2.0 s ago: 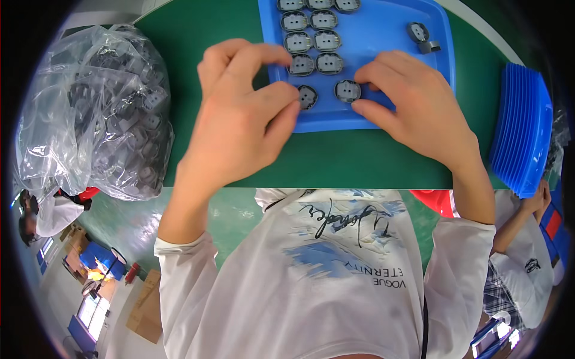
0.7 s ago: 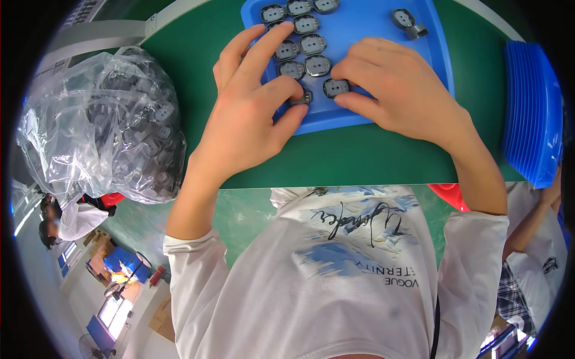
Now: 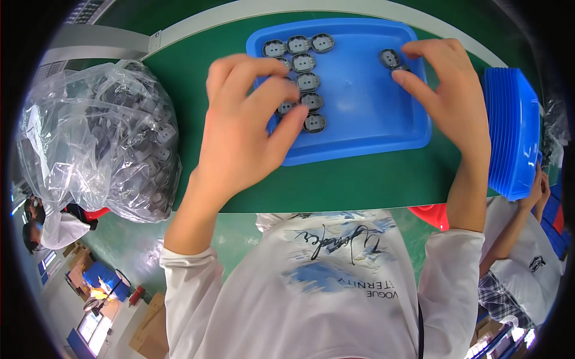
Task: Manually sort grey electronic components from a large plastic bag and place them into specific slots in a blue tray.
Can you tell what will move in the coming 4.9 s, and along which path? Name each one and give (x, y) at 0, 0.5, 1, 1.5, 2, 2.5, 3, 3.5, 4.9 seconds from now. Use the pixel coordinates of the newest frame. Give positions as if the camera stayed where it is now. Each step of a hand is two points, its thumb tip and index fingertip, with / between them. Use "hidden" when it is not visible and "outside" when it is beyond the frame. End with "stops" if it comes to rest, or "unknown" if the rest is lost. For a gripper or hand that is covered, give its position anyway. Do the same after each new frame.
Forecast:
grey oval component: (389, 58) (377, 81) (366, 62) (354, 42) (347, 38) (345, 43) stops
grey oval component: (402, 69) (408, 74) (378, 55) (386, 43) (371, 39) (360, 44) (367, 42) stops
clear plastic bag of components: (103, 142) (103, 142) (103, 142) (103, 142) (103, 142) (103, 142) (103, 142) (123, 142) (123, 150)
left hand: (292, 109)/(289, 98) (363, 68)/(366, 62) (354, 74)/(359, 66) (351, 46)/(346, 43) (342, 44)/(338, 41) (311, 54)/(310, 43) (65, 151)/(62, 147) (100, 118)/(91, 97) (155, 83)/(144, 73)
right hand: (405, 75)/(409, 51) (408, 89)/(404, 67) (393, 69)/(383, 41) (392, 55)/(399, 49) (380, 47)/(383, 46) (369, 56)/(370, 55) (414, 36)/(415, 32) (409, 35)/(409, 31) (397, 30)/(397, 28)

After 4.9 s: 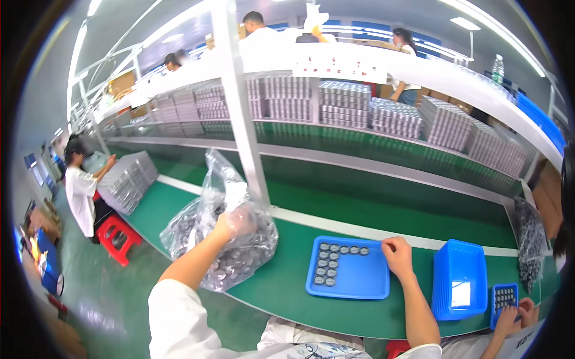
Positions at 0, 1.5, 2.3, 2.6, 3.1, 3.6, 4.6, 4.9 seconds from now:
clear plastic bag of components: (221, 238) (228, 228) stops
handful of grey components: hidden (362, 266) (370, 259) (369, 265) (362, 271) (372, 285) (374, 269) (382, 270)
grey oval component: hidden hidden (379, 266) (388, 264) (388, 245) (375, 251) stops
left hand: (255, 226)/(250, 216) (365, 278)/(369, 260) (369, 250)/(371, 248) (367, 253)/(371, 252) (359, 266)/(368, 262) (375, 282)/(381, 280) (377, 275)/(378, 273) (385, 285)/(384, 278)
right hand: (384, 245)/(385, 244) (397, 256)/(373, 257) (385, 274)/(384, 264) (393, 274)/(394, 265) (393, 258)/(394, 249) (383, 263)/(383, 256) (387, 260)/(388, 256) (390, 257)/(391, 253)

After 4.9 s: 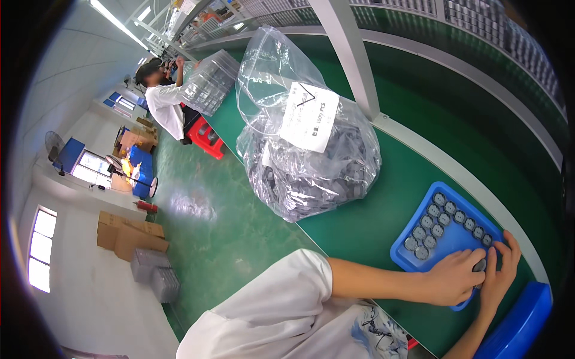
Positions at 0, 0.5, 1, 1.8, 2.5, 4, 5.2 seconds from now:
handful of grey components: (479, 267) (469, 282) hidden hidden hidden hidden hidden
grey oval component: hidden hidden hidden (450, 240) (458, 231) (456, 227) (456, 227)
grey oval component: hidden hidden hidden (455, 255) (465, 236) hidden (466, 237)
left hand: (470, 288)/(475, 279) (457, 298)/(463, 291) (435, 261)/(446, 254) (441, 242)/(447, 238) (462, 237)/(462, 235) (423, 230)/(434, 226) (415, 254)/(447, 239)
right hand: (494, 253)/(498, 247) (483, 270)/(484, 261) (455, 278)/(462, 268) (455, 265)/(462, 251) (464, 244)/(472, 241) (446, 251)/(449, 242) (443, 288)/(448, 274)

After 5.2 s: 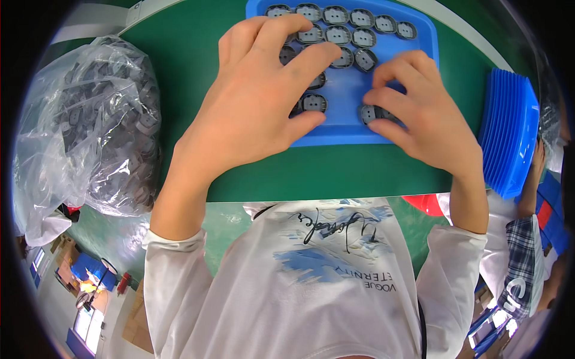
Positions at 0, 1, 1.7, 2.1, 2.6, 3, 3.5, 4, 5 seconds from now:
grey oval component: (365, 59) (365, 59) (373, 75) (370, 75) (374, 78) (371, 64) stops
grey oval component: (370, 114) (344, 82) (344, 80) (345, 84) (345, 84) (345, 84) (345, 84) (344, 81) (344, 79)
grey oval component: (389, 113) (389, 113) (389, 113) (389, 113) (389, 113) (389, 113) (389, 113) (368, 103) hidden
grey oval component: (405, 104) (405, 104) (405, 104) (405, 104) (405, 104) (405, 104) (405, 104) (387, 110) (379, 102)
left hand: (303, 107)/(336, 59) (315, 116)/(328, 77) (319, 114)/(335, 84) (349, 70)/(362, 48) (343, 62)/(343, 54) (338, 66)/(336, 54) (340, 74)/(342, 57) (335, 96)/(346, 68) (350, 91)/(346, 81)
right hand: (382, 122)/(376, 102) (363, 101)/(360, 88) (384, 92)/(384, 80) (385, 93)/(385, 77) (384, 92)/(385, 78) (376, 80)/(381, 71) (402, 93)/(403, 68) (374, 119)/(377, 98) (381, 113)/(389, 91)

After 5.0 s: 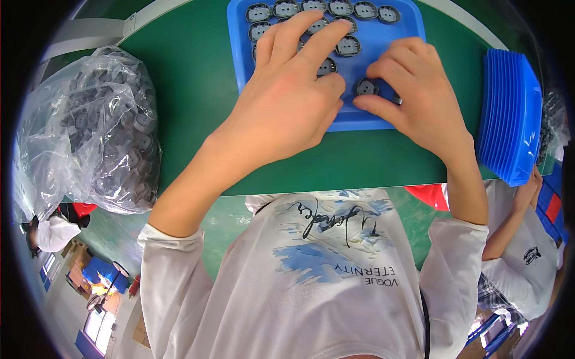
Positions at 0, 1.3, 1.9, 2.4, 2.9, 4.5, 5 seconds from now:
grey oval component: (367, 88) (349, 68) stops
grey oval component: hidden hidden hidden (402, 80) hidden (369, 31) (364, 30)
grey oval component: hidden hidden hidden hidden hidden (230, 69) (356, 94)
grey oval component: hidden hidden hidden hidden hidden (242, 80) (328, 94)
left hand: (335, 79)/(330, 70) (335, 68)/(333, 60) (305, 99)/(304, 82) (362, 107)/(369, 95) (392, 116)/(393, 100) (251, 91)/(232, 83) (328, 119)/(333, 105)
right hand: (370, 100)/(376, 76) (361, 86)/(354, 70) (375, 82)/(362, 59) (408, 93)/(409, 75) (404, 60)/(400, 47) (385, 45)/(382, 35) (356, 128)/(336, 64)

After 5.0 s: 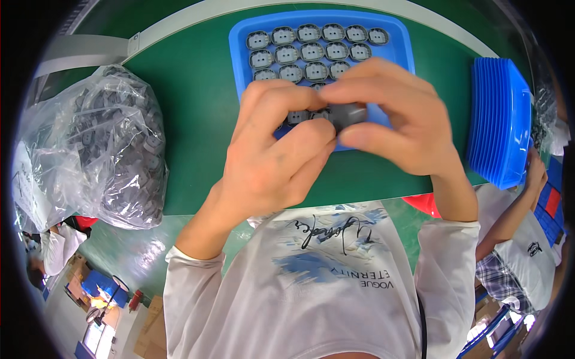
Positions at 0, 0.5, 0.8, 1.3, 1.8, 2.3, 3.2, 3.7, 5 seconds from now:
clear plastic bag of components: (95, 151) (95, 151) (95, 151) (95, 151) (95, 151) (95, 151) (97, 161) (105, 158) (94, 171)
grey oval component: (348, 115) (383, 75) (382, 63) (376, 55) (374, 51) (368, 54) stops
grey oval component: (322, 118) (344, 129) (346, 113) (348, 97) (350, 84) (351, 72) stops
left hand: (323, 140)/(326, 128) (337, 144)/(341, 136) (336, 130)/(340, 124) (357, 107)/(365, 100) (358, 79)/(359, 76) (291, 66)/(286, 50) (41, 135)/(36, 140) (97, 128)/(86, 112) unknown
right hand: (347, 147)/(328, 92) (385, 85)/(384, 67) (394, 77)/(397, 70) (392, 72)/(393, 61) (387, 61)/(388, 52) (399, 59)/(401, 48) (414, 56)/(415, 54) (413, 58)/(414, 57) (438, 47)/(430, 40)

